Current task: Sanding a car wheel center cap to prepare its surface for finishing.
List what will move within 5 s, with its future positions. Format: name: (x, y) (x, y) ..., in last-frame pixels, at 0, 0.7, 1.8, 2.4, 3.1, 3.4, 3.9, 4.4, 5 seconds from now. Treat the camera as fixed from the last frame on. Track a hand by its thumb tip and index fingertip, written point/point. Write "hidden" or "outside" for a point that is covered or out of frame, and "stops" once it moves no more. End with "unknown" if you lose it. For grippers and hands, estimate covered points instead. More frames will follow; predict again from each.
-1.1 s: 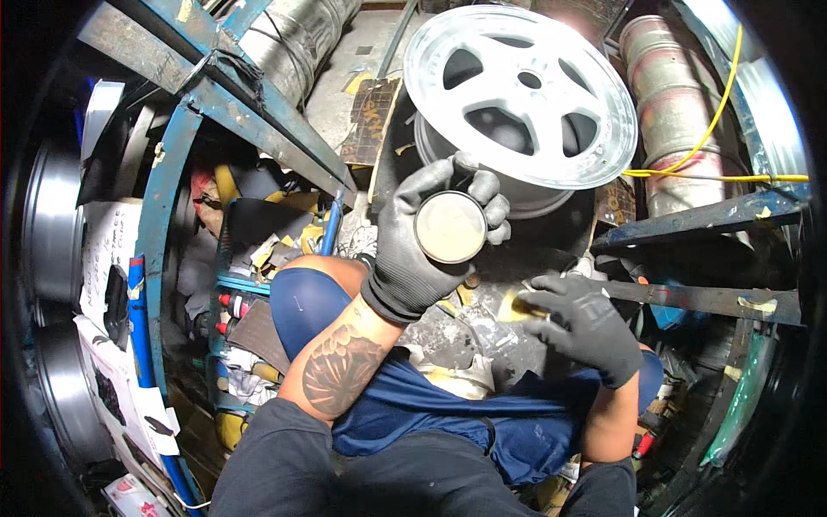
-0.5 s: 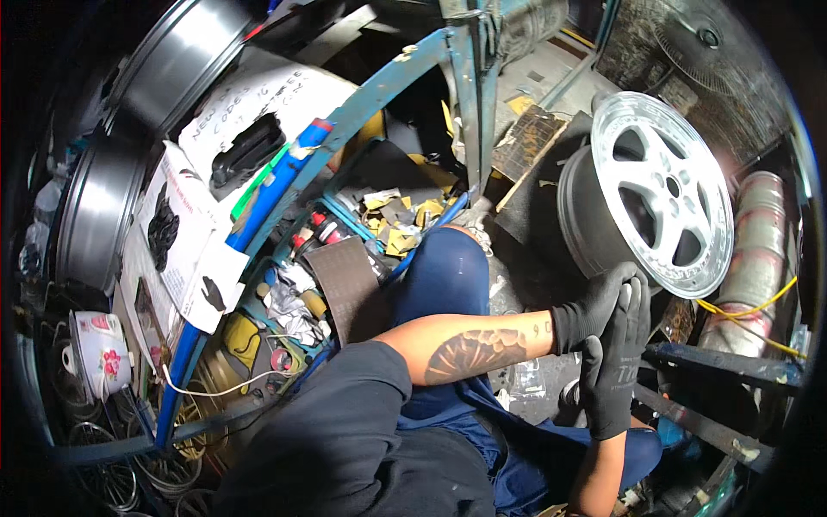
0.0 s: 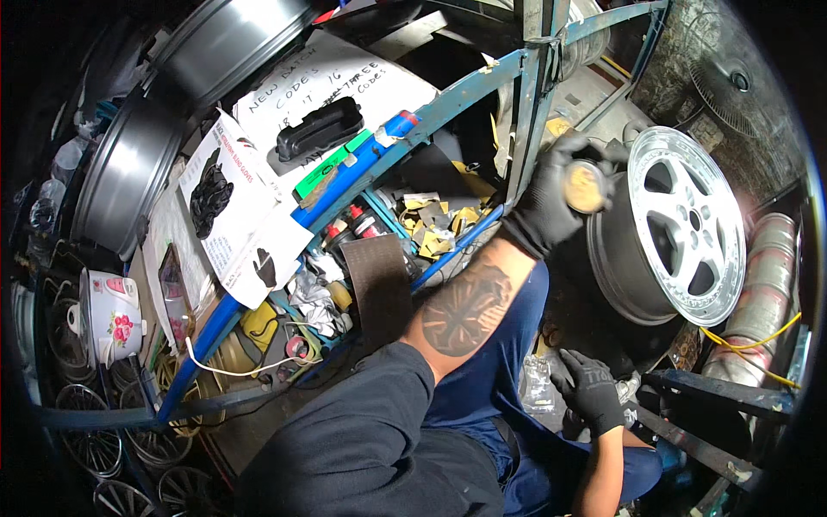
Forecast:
left hand: (571, 136)/(596, 155) (438, 276)/(443, 274) (404, 208)/(398, 201) (413, 212)/(404, 200) (392, 206)/(399, 199) (402, 209)/(411, 203) (428, 253)/(427, 237) (431, 254)/(434, 247) (408, 228)/(412, 222)
right hand: (557, 378)/(567, 353) (472, 420)/(462, 415) (476, 415)/(459, 416) stops

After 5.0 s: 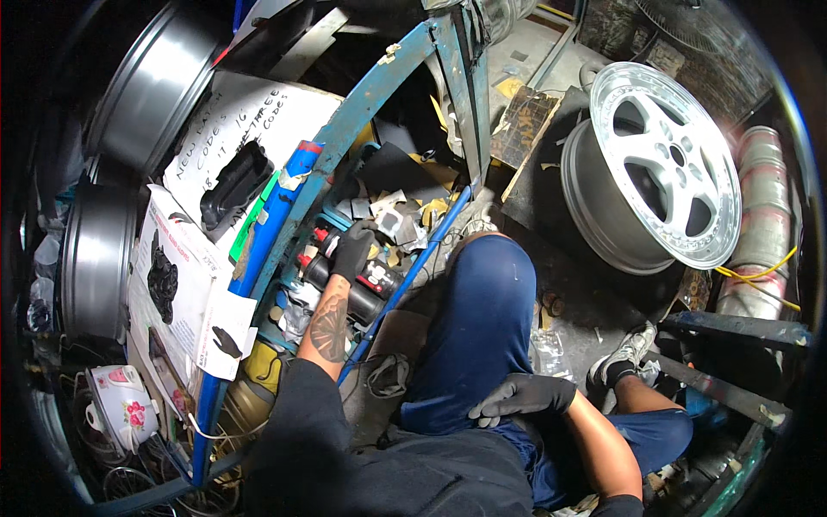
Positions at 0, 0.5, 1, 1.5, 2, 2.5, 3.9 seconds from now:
left hand: (373, 236)/(376, 228) (420, 214)/(416, 208) (428, 203)/(424, 199) (428, 196)/(425, 197) (438, 200)/(439, 198) (395, 199)/(398, 190) (452, 321)/(451, 322)

